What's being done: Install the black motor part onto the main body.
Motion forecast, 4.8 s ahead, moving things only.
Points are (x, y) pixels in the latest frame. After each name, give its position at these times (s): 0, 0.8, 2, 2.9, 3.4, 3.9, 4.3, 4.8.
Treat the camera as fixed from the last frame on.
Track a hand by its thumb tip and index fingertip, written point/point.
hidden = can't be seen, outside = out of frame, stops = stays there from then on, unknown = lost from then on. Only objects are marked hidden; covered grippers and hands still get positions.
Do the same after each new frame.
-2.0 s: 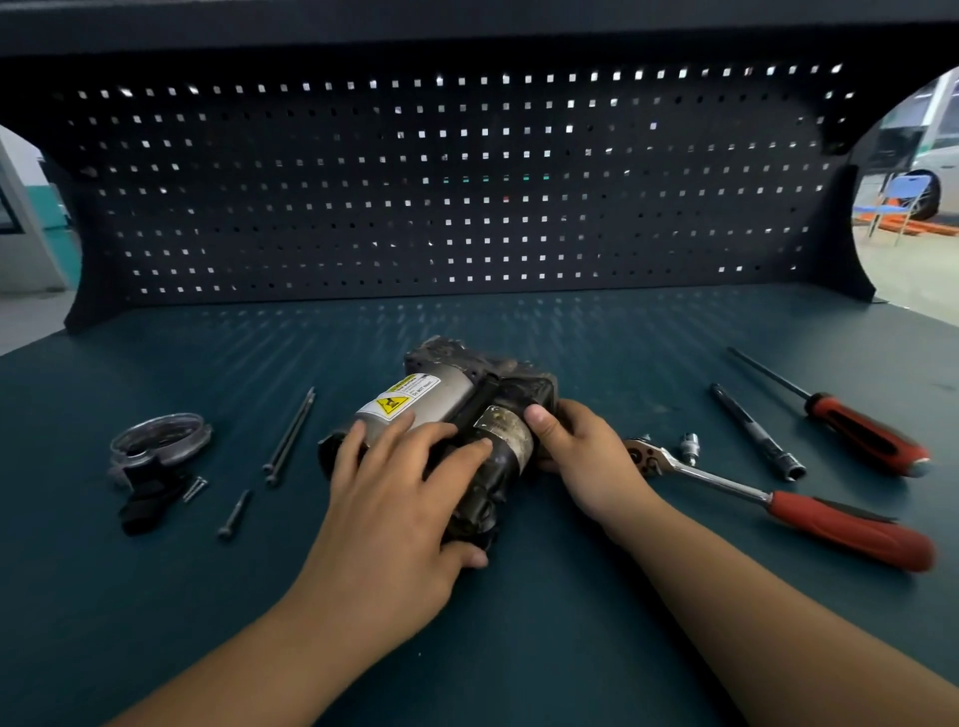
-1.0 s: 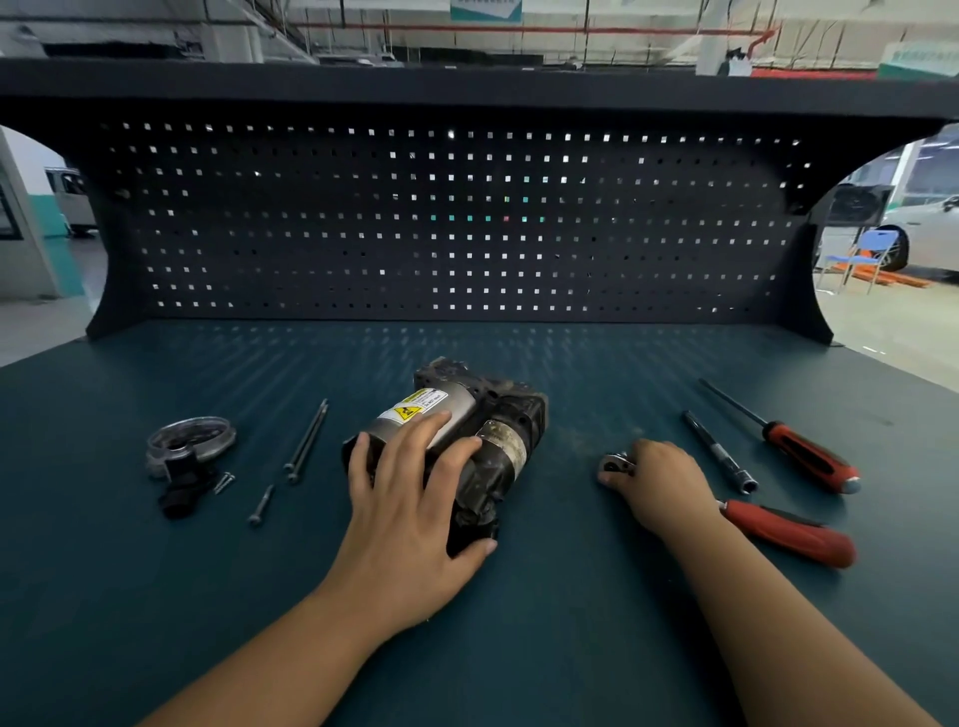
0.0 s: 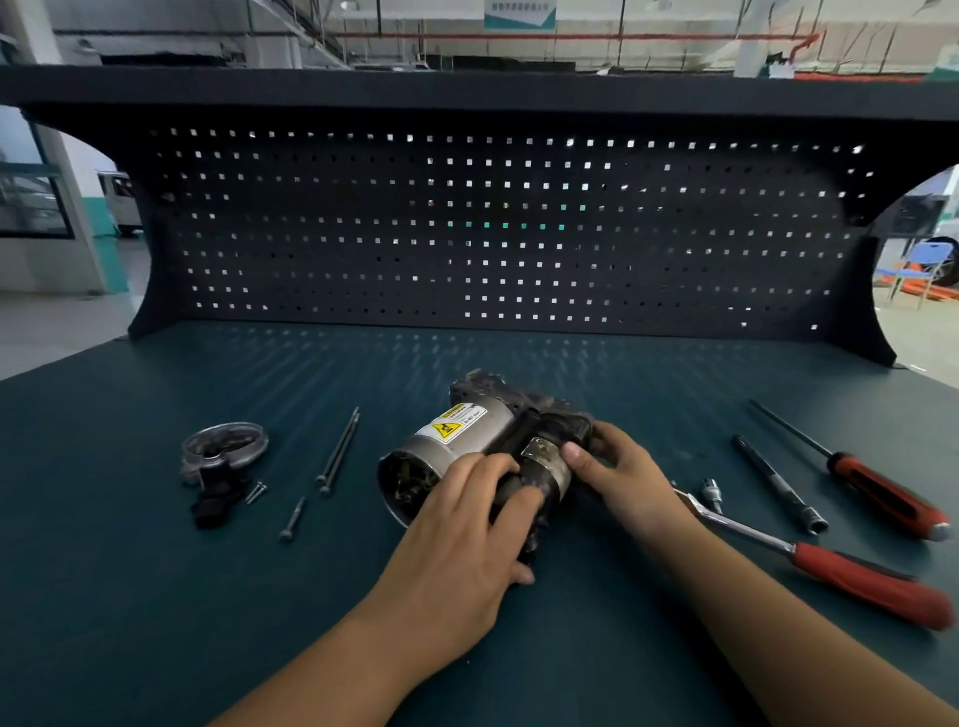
short steel fixing screw: (294, 519) hidden (556, 448) (560, 444) (555, 446) hidden hidden hidden
left hand: (523, 582)/(528, 497) (315, 497)/(299, 484) (549, 441)/(545, 453) (556, 461)/(547, 460) (564, 454)/(542, 453) (580, 440)/(543, 427) (574, 433)/(546, 417) (576, 440)/(552, 437)
right hand: (556, 446)/(562, 430) (563, 436)/(563, 423) (572, 427)/(563, 432) (587, 421)/(565, 438) (586, 417)/(564, 435) (588, 415)/(564, 436) (589, 416)/(566, 439) (598, 411)/(565, 422)

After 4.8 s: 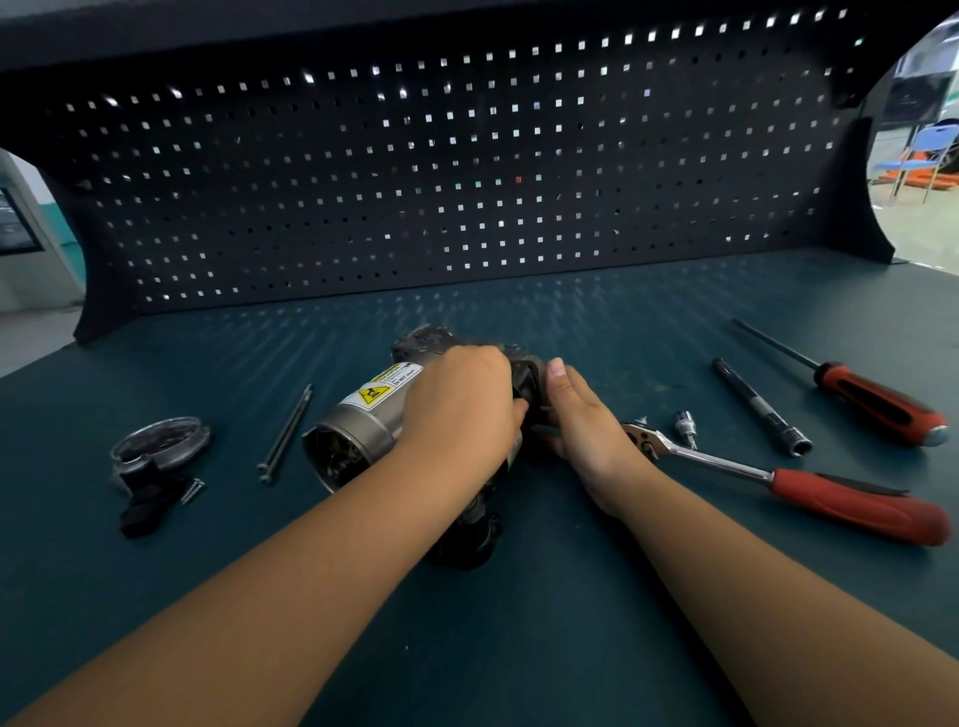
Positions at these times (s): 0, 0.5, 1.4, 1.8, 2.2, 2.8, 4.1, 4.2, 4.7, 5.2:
left hand: (525, 389)/(496, 391) (529, 383)/(494, 387) (506, 389)/(506, 378) (498, 381)/(505, 384) (498, 379)/(500, 385) (510, 372)/(497, 354) (517, 374)/(513, 359) (519, 377)/(511, 362) (514, 372)/(516, 364) (515, 379)/(516, 376)
right hand: (548, 354)/(517, 371) (545, 353)/(516, 376) (505, 387)/(459, 421) (504, 383)/(457, 420) (504, 382)/(460, 422) (507, 383)/(460, 427) (513, 383)/(453, 430) (512, 382)/(453, 429) (520, 382)/(452, 425) (515, 388)/(466, 427)

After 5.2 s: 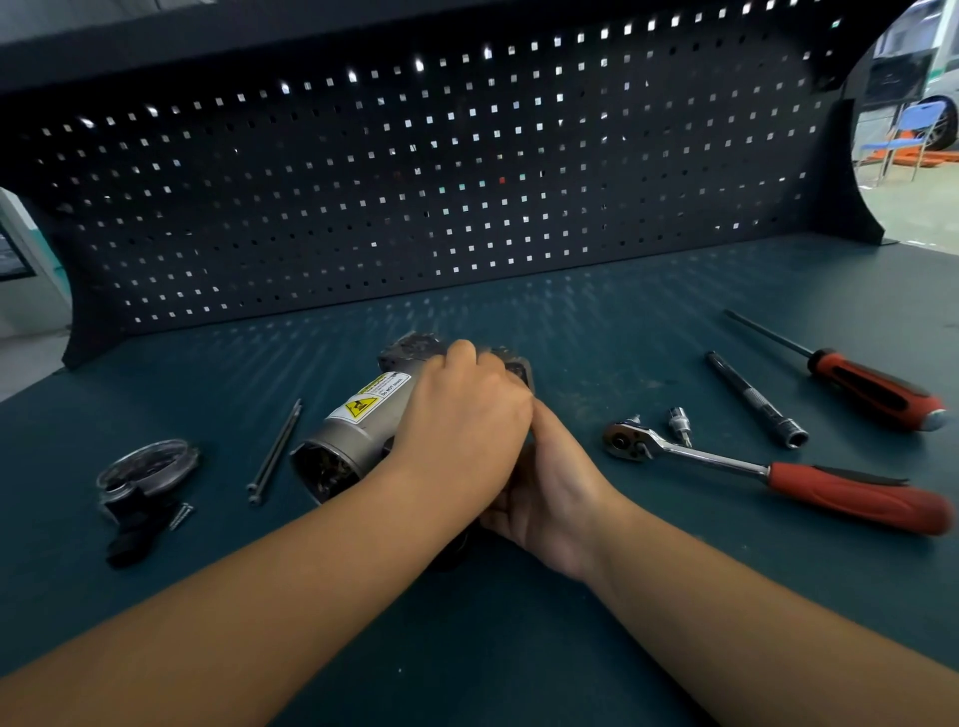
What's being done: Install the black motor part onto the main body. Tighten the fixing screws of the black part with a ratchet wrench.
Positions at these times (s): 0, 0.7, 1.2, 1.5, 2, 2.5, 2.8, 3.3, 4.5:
black and silver motor assembly with yellow label: (418, 433) (419, 433) (419, 432) (418, 433) (417, 434) (421, 421) (416, 418) (404, 433) (399, 435)
red-handled ratchet wrench: (773, 475) (773, 475) (773, 475) (773, 475) (773, 475) (773, 475) (765, 470) (762, 424) (636, 393)
left hand: (501, 385)/(502, 382) (511, 392)/(495, 380) (507, 381)/(480, 368) (503, 377)/(500, 368) (509, 369)/(490, 365) (478, 586)/(426, 469) (462, 580)/(424, 464) (469, 526)/(424, 452) (409, 441)/(431, 442)
right hand: (502, 394)/(454, 437) (510, 386)/(443, 441) (510, 386)/(442, 443) (511, 387)/(445, 439) (510, 385)/(445, 440) (510, 390)/(460, 453) (616, 431)/(651, 431) (720, 430)/(761, 414) (608, 415)/(661, 386)

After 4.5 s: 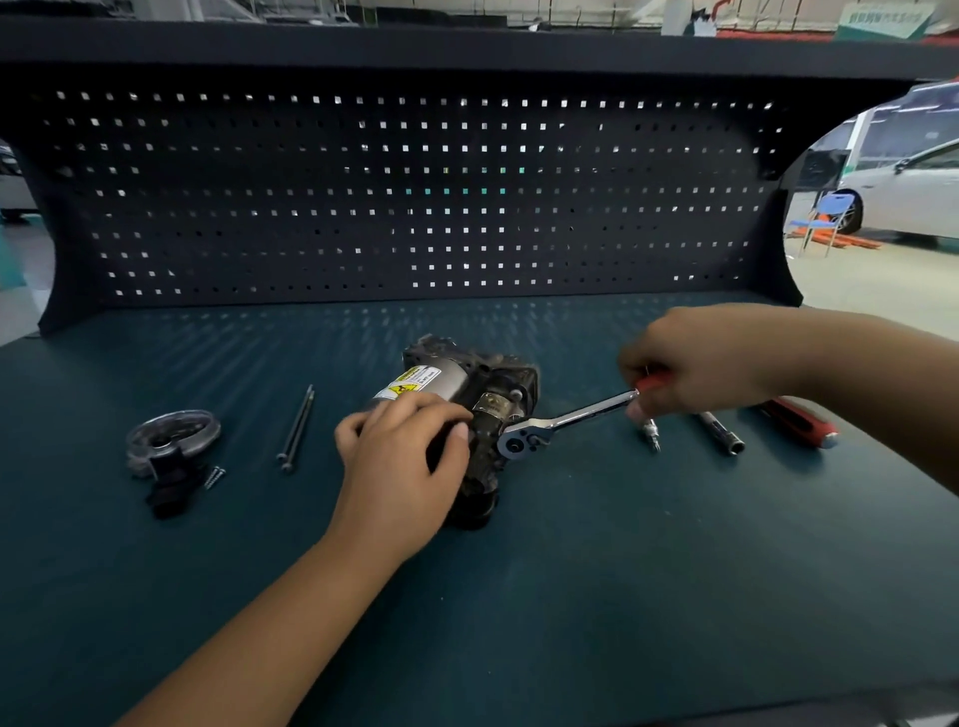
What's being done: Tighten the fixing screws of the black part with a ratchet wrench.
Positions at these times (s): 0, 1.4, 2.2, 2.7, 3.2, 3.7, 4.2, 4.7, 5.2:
black and silver motor assembly with yellow label: (453, 412) (459, 436) stops
red-handled ratchet wrench: (637, 394) (623, 384) (585, 342) (555, 332) (563, 333) (641, 405) (642, 407) (527, 336) (640, 398)
left hand: (466, 416)/(474, 421) (510, 393)/(486, 399) (540, 412)/(485, 401) (533, 411)/(483, 391) (526, 421)/(482, 420) (519, 416)/(496, 415) (512, 414)/(485, 416) (509, 401)/(484, 399) (513, 407)/(494, 405)
right hand: (615, 409)/(657, 390) (598, 398)/(661, 384) (567, 367)/(637, 285) (537, 345)/(576, 242) (548, 343)/(601, 249) (631, 415)/(702, 388) (629, 418)/(698, 386) (509, 349)/(521, 248) (622, 403)/(688, 360)

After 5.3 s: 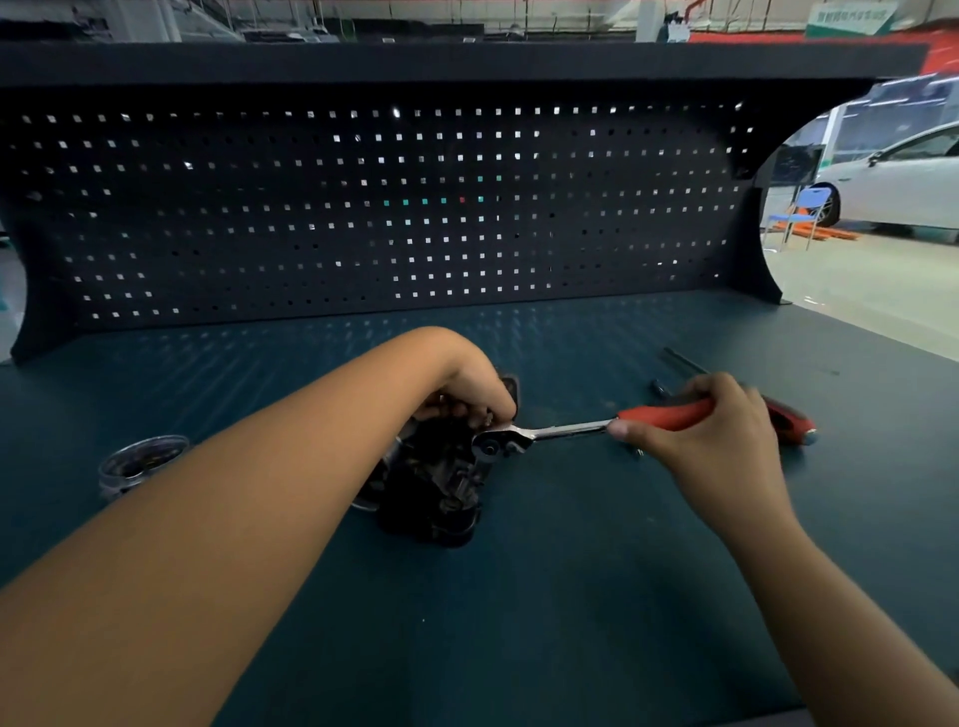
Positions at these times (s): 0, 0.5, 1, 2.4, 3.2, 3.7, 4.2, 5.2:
black and silver motor assembly with yellow label: (437, 451) (438, 450) (433, 451) (432, 453) (442, 444) (430, 433) stops
red-handled ratchet wrench: (619, 423) (516, 338) (608, 413) (620, 443) (614, 443) (596, 457) (600, 423) (600, 423)
left hand: (491, 423)/(471, 421) (494, 424)/(467, 432) (490, 416)/(467, 421) (497, 411)/(462, 436) (494, 420)/(452, 405) (485, 513)/(394, 422) (481, 510)/(399, 479) (479, 581)/(419, 485)
right hand: (603, 425)/(669, 387) (490, 348)/(530, 241) (588, 420)/(664, 377) (595, 421)/(602, 432) (598, 428)/(608, 434) (573, 446)/(607, 473) (468, 407)/(503, 417) (488, 411)/(502, 403)

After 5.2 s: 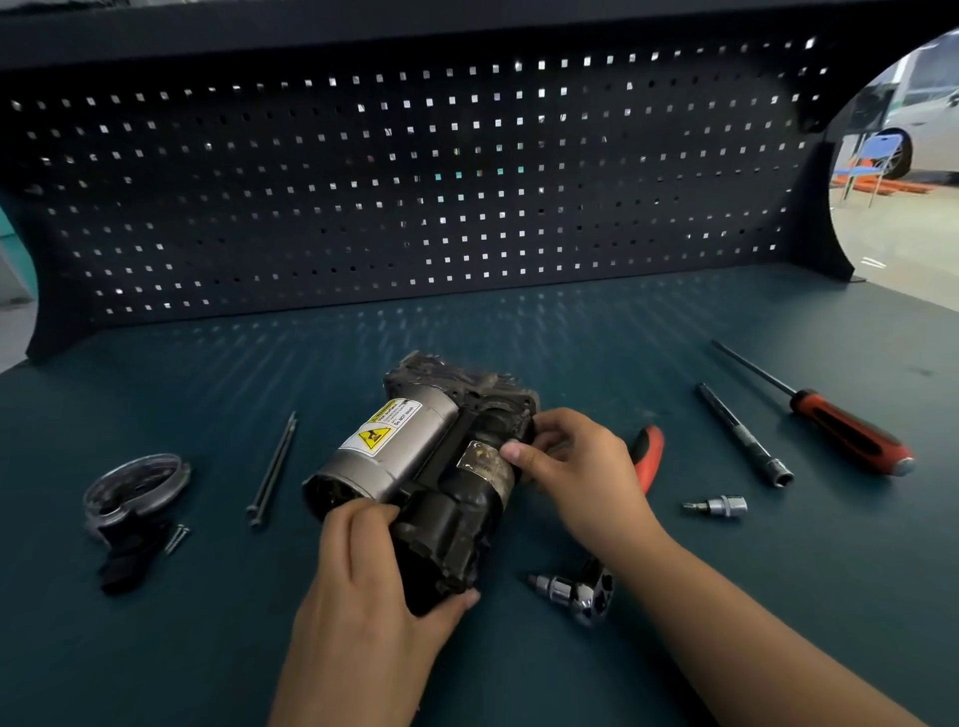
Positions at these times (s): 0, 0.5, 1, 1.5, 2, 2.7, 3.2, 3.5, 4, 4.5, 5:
black and silver motor assembly with yellow label: (429, 460) (426, 458) (427, 459) (427, 458) (429, 453) (393, 454) (399, 453) (403, 440) stops
left hand: (488, 653)/(417, 538) (488, 593)/(418, 500) (492, 595)/(418, 510) (494, 594)/(419, 508) (478, 590)/(420, 484) (353, 573)/(318, 466) (386, 535)/(348, 467) (444, 487)/(436, 454) (452, 469)/(424, 443) (440, 475)/(423, 451) (445, 454)/(429, 458)
right hand: (502, 439)/(519, 427) (497, 431)/(516, 417) (497, 435)/(515, 419) (494, 435)/(516, 421) (506, 467)/(518, 408) (452, 499)/(438, 394) (468, 451)/(456, 416) stops

